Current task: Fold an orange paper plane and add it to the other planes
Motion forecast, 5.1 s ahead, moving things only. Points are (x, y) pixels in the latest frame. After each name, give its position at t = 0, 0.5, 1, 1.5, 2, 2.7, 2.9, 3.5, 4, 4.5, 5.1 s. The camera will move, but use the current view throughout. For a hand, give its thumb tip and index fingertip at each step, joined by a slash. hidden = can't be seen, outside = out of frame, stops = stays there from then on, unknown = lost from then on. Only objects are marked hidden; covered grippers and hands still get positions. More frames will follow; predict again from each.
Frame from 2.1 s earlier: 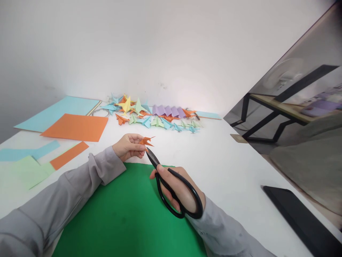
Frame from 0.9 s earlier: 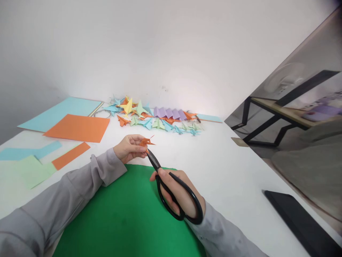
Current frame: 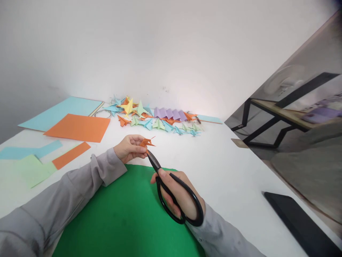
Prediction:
orange folded paper plane: (147, 143) (147, 143) (147, 143) (147, 144) (147, 143) (145, 137) (150, 143) (157, 162) (154, 163) (153, 165) (153, 166)
black scissors: (168, 186) (168, 185) (167, 185) (167, 185) (167, 185) (178, 155) (179, 155) (183, 157) stops
left hand: (147, 151)/(147, 144) (147, 151)/(148, 145) (147, 151)/(148, 145) (147, 152)/(148, 145) (146, 149)/(147, 143) (145, 140)/(146, 142) (149, 144)/(155, 149) (164, 172)/(160, 149) (164, 172)/(160, 162) (165, 170)/(160, 166) (162, 174)/(162, 168)
right hand: (158, 168)/(149, 182) (158, 169)/(150, 183) (159, 168)/(153, 185) (156, 169)/(155, 187) (156, 170)/(155, 187) (178, 159)/(178, 157) (170, 154)/(168, 151) (163, 162)/(159, 160) (160, 166)/(156, 165) (161, 166)/(157, 164) (161, 167)/(160, 170)

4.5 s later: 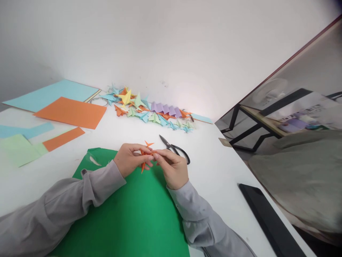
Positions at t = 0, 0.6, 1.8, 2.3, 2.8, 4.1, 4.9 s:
right hand: (154, 154)/(150, 152) (154, 155)/(152, 159) (155, 160)/(151, 161) (153, 163)/(151, 162) (159, 154)/(157, 162) (149, 158)/(149, 162) (155, 157)/(152, 162)

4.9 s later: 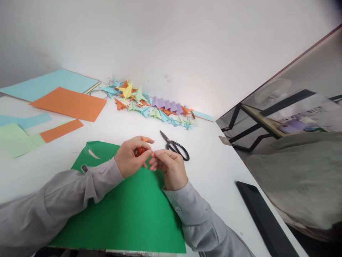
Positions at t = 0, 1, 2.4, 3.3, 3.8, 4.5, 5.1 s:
left hand: (154, 152)/(153, 154) (154, 153)/(153, 154) (154, 152)/(151, 154) (154, 152)/(155, 154) (151, 152)/(155, 155) (154, 156)/(157, 150) (157, 149)/(152, 146)
right hand: (155, 152)/(152, 157) (151, 152)/(150, 156) (151, 153)/(149, 156) (153, 151)/(151, 154) (152, 152)/(151, 155) (155, 153)/(153, 157) (161, 151)/(155, 146)

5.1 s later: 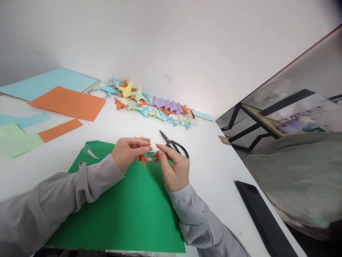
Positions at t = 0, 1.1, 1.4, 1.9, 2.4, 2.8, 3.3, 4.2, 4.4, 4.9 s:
left hand: (156, 149)/(152, 146) (154, 155)/(155, 151) (153, 154)/(154, 151) (153, 155)/(155, 152) (156, 155)/(153, 154) (154, 150)/(153, 154) (154, 156)/(153, 154) stops
right hand: (160, 151)/(154, 145) (154, 149)/(152, 155) (150, 152)/(150, 154) (149, 152)/(150, 156) (149, 153)/(151, 156) (149, 153)/(151, 156) (149, 154)/(151, 156) (149, 151)/(149, 154) (152, 149)/(150, 152) (150, 150)/(149, 153)

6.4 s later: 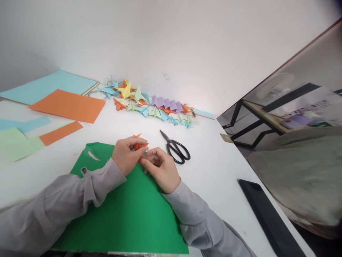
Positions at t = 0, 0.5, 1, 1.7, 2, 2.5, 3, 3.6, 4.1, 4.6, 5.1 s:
orange folded paper plane: (138, 146) (142, 141) (144, 156) (149, 163) (149, 158) (145, 154) (144, 155) (143, 154) (143, 149) stops
left hand: (148, 147)/(149, 144) (153, 148)/(148, 132) (143, 133)/(149, 149) (159, 157)/(157, 147) (159, 165)/(160, 156) (157, 155)/(155, 150) (156, 156)/(153, 152) (155, 157)/(152, 154) (152, 154)/(152, 151) (153, 157)/(154, 154) (153, 157)/(155, 158)
right hand: (141, 159)/(145, 158) (146, 149)/(147, 148) (156, 154)/(155, 152) (157, 150)/(156, 148) (158, 149)/(159, 146) (157, 152)/(149, 149) (156, 155)/(149, 155) (155, 157)/(151, 158) (152, 154)/(153, 155) (152, 157)/(155, 156) (152, 157)/(155, 158)

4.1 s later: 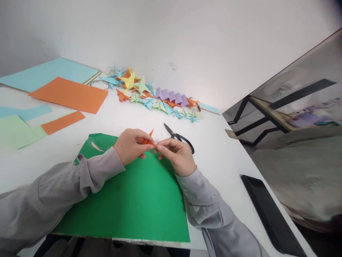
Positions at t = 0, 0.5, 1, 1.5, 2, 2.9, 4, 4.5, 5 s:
orange folded paper plane: (146, 141) (148, 142) (148, 142) (147, 141) (146, 143) (143, 152) stops
left hand: (156, 147)/(156, 144) (157, 149)/(158, 147) (157, 149)/(159, 150) (155, 147)/(158, 147) (158, 149)/(156, 145) (155, 150)/(156, 148) (160, 149)/(155, 147) (158, 158)/(154, 151) (160, 155)/(153, 149)
right hand: (156, 147)/(156, 148) (156, 150)/(159, 149) (156, 150)/(159, 150) (160, 145)/(159, 143) (164, 144)/(163, 144) (159, 149)/(157, 145) (156, 151)/(157, 149) (155, 154)/(156, 153) (156, 153)/(157, 152)

